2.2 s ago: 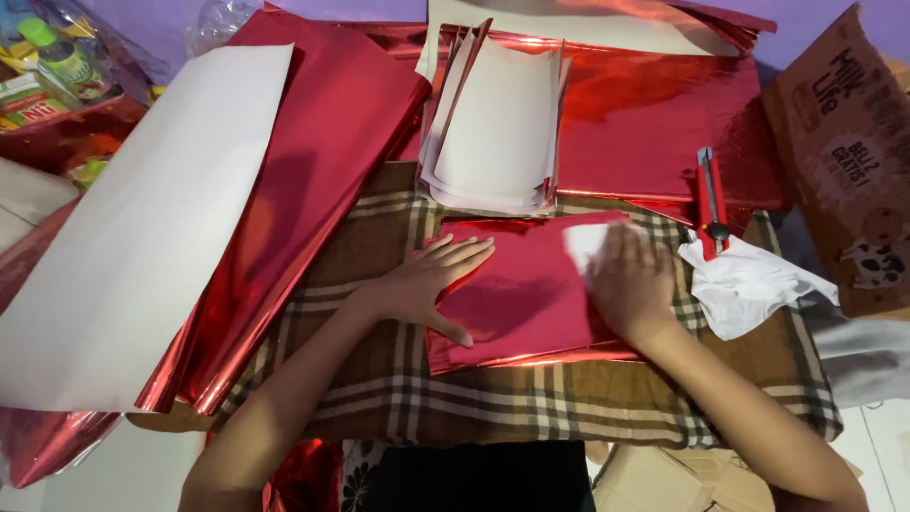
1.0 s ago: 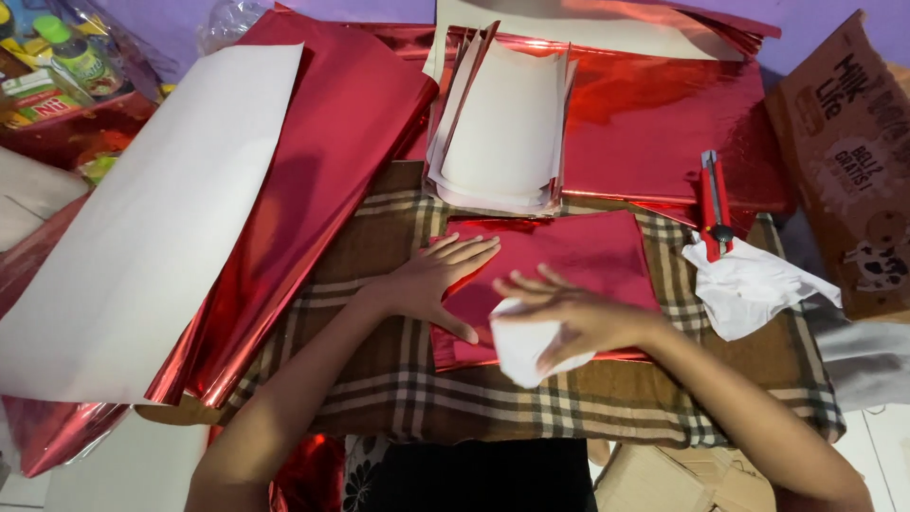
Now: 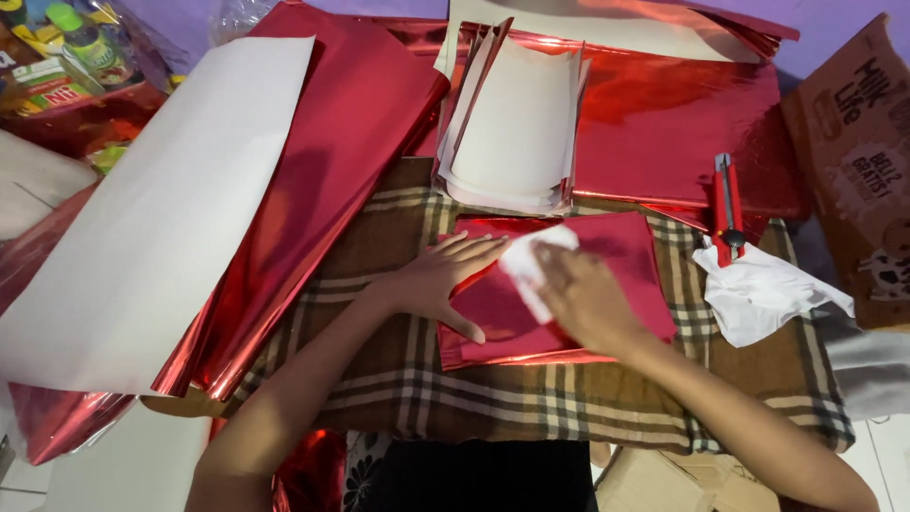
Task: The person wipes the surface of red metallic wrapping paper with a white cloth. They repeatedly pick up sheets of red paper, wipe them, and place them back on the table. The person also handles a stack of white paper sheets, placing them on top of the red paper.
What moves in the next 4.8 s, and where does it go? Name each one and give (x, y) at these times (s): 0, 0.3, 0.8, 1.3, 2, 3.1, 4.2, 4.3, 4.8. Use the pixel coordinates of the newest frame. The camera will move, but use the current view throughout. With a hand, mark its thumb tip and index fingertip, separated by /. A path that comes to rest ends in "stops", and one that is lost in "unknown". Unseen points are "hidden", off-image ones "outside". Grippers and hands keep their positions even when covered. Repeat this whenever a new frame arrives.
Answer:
small folded white cloth: (537, 269) (524, 264) (586, 231) (564, 228) (573, 231) (606, 264) (529, 275) (510, 295) (515, 247)
right hand: (537, 287)/(529, 257) (526, 305)/(523, 263) (563, 273)/(567, 223) (550, 269)/(544, 227) (575, 266)/(573, 226) (601, 291)/(584, 267) (515, 322)/(496, 300) (498, 364)/(481, 333) (519, 323)/(507, 283)

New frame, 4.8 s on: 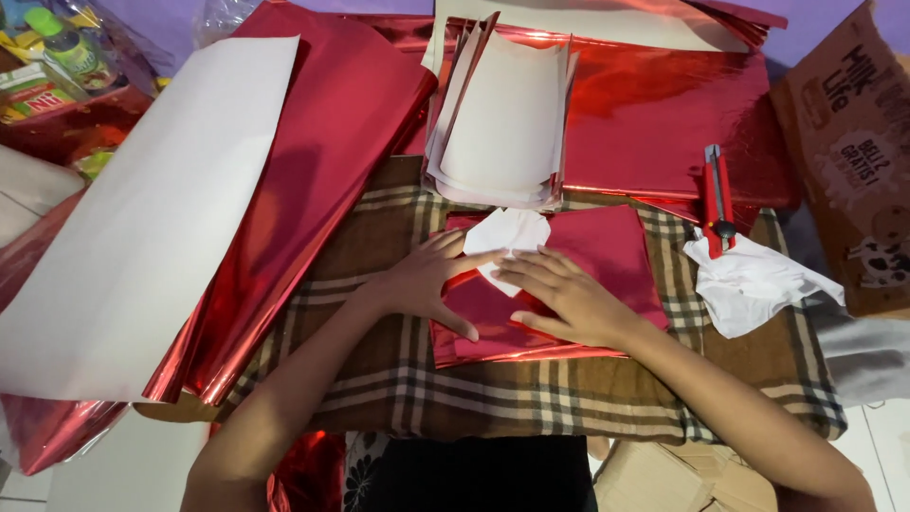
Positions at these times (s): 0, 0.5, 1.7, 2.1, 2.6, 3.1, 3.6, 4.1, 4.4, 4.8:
small folded white cloth: (506, 243) (485, 279) (483, 235) (477, 278) (472, 234) (479, 255) (475, 262) stops
red foil sheet with white back: (569, 270) (569, 270) (569, 270) (569, 270) (544, 274) (553, 289) (515, 110) (507, 130) (501, 132) hidden
left hand: (471, 343)/(497, 254) (475, 353)/(499, 234) (471, 257)/(472, 236) (478, 295)/(473, 277) (460, 238)/(464, 223) (463, 250)/(476, 244) (436, 217)/(453, 222) (438, 156)/(421, 139) (471, 128)/(433, 111) (469, 141)/(432, 117)
right hand: (512, 320)/(500, 280) (493, 359)/(473, 329) (504, 320)/(481, 274) (505, 309)/(487, 261) (515, 349)/(501, 310) (555, 321)/(562, 324) (580, 64)/(592, 97) (544, 112)/(586, 123) (542, 135)/(567, 125) (531, 136)/(543, 152)

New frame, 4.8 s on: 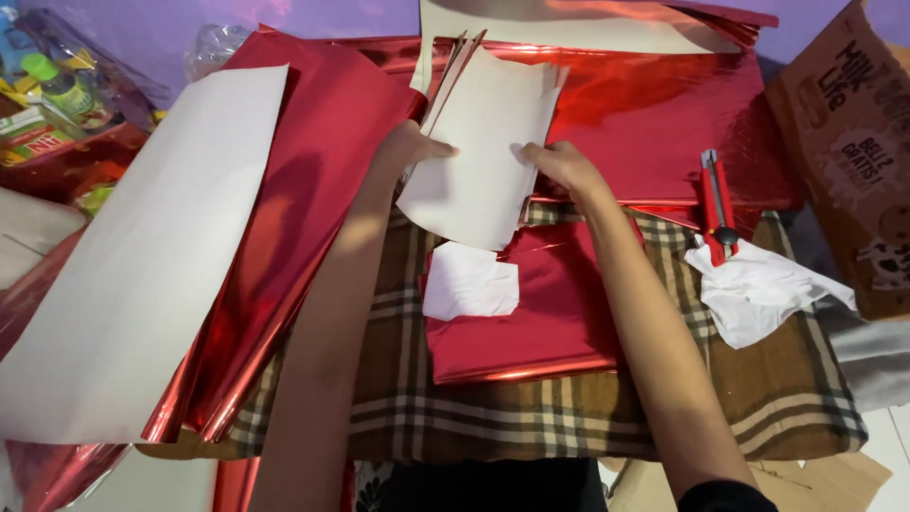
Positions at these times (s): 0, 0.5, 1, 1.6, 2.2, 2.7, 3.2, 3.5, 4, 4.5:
stack of white-backed paper sheets: (481, 145) (473, 135) (517, 107) (500, 98) (508, 115) (498, 124) (491, 133) (491, 133) (482, 133) (516, 116)
left hand: (459, 159)/(422, 136) (448, 123)/(438, 116) (472, 106)/(470, 86) (459, 92)/(443, 79) (451, 89)/(406, 21) (458, 87)/(446, 32) (463, 133)/(476, 38) (454, 99)/(433, 10) (453, 138)/(482, 57) (486, 129)/(488, 53)
right hand: (521, 150)/(536, 165) (504, 144)/(522, 148) (548, 97)/(555, 89) (542, 84)/(560, 64) (548, 97)/(571, 86) (540, 86)/outside (522, 106)/outside (559, 85)/(610, 25) (503, 99)/(548, 15) (489, 149)/(464, 60)

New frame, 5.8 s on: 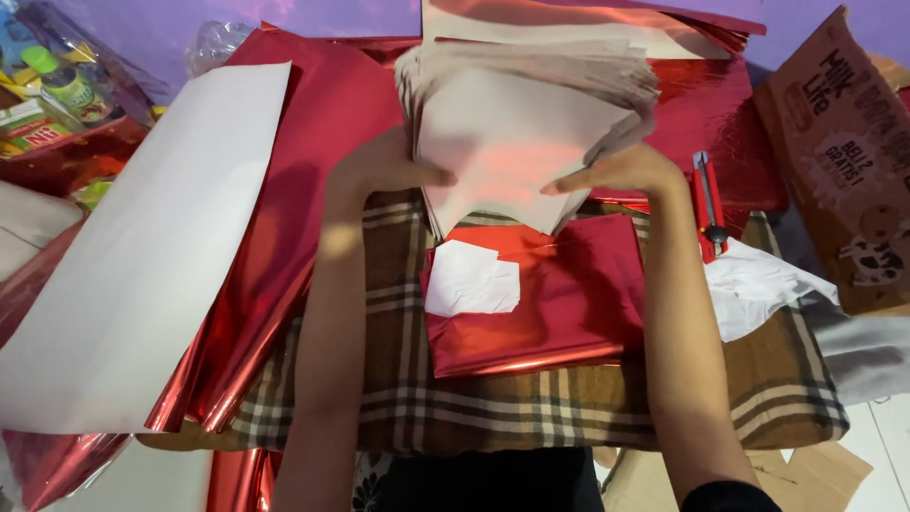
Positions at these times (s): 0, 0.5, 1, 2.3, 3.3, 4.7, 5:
small folded white cloth: (471, 280) (471, 280) (471, 280) (471, 280) (492, 276) stops
stack of white-backed paper sheets: (519, 138) (522, 128) (504, 142) (498, 139) (493, 145) stops
left hand: (455, 191)/(441, 140) (461, 197)/(452, 149) (486, 156)/(466, 150) (448, 162)/(449, 152) (505, 373)/(504, 258) (459, 270)/(467, 251) (457, 265)/(467, 252)
right hand: (570, 197)/(595, 178) (550, 197)/(557, 155) (540, 149)/(559, 157) (520, 145)/(555, 138) (502, 315)/(487, 281) (515, 296)/(497, 285) (522, 291)/(503, 281)

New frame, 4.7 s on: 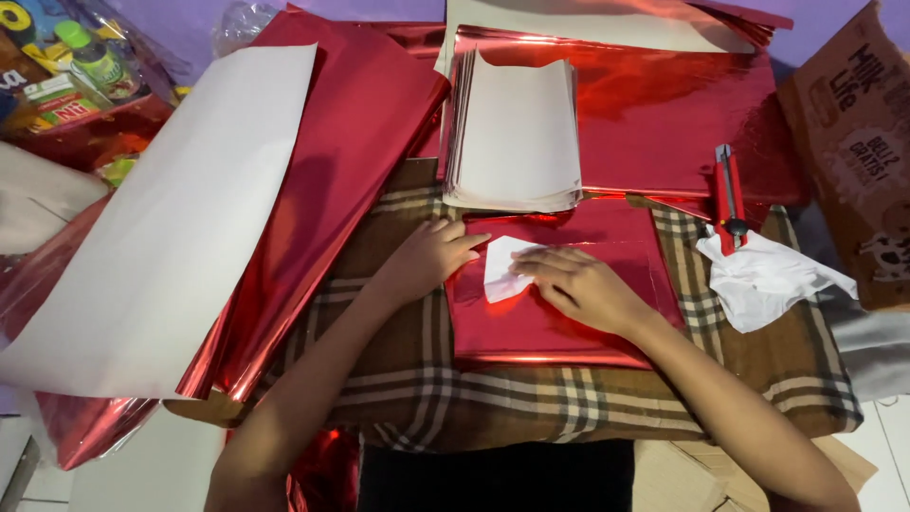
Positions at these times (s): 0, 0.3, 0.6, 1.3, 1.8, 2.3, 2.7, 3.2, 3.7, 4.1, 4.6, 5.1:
small folded white cloth: (510, 267) (514, 264) (516, 263) (521, 261) (523, 258) (523, 257) (520, 257) (519, 255) (516, 254) (504, 254) stops
right hand: (534, 284)/(515, 273) (541, 280)/(521, 269) (543, 277)/(524, 267) (546, 275)/(528, 266) (549, 274)/(532, 263) (547, 273)/(531, 264) (544, 272)/(528, 263) (544, 272)/(527, 260) (539, 271)/(525, 259) (528, 280)/(509, 259) stops

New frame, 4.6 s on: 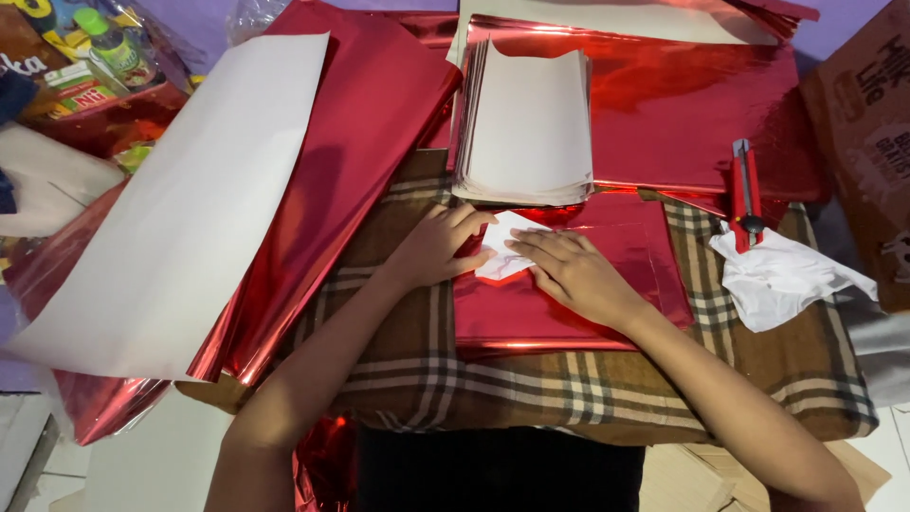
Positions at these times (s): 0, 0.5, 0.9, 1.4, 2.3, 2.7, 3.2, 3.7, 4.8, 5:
small folded white cloth: (509, 245) (508, 243) (506, 243) (507, 242) (506, 242) (507, 242) (529, 243) (592, 243) (508, 294) (520, 309)
left hand: (491, 257)/(499, 221) (491, 254)/(499, 222) (490, 254)/(498, 224) (491, 254)/(498, 221) (492, 250)/(498, 222) (491, 252)/(497, 222) (492, 313)/(502, 227) (494, 321)/(505, 220) (488, 252)/(506, 219) (487, 255)/(506, 220)
right hand: (532, 269)/(513, 249) (532, 268)/(512, 249) (531, 266)/(511, 246) (530, 266)/(510, 246) (531, 266)/(511, 246) (531, 267)/(513, 245) (536, 261)/(544, 251) (543, 268)/(579, 225) (471, 345)/(464, 294) (499, 360)/(484, 310)

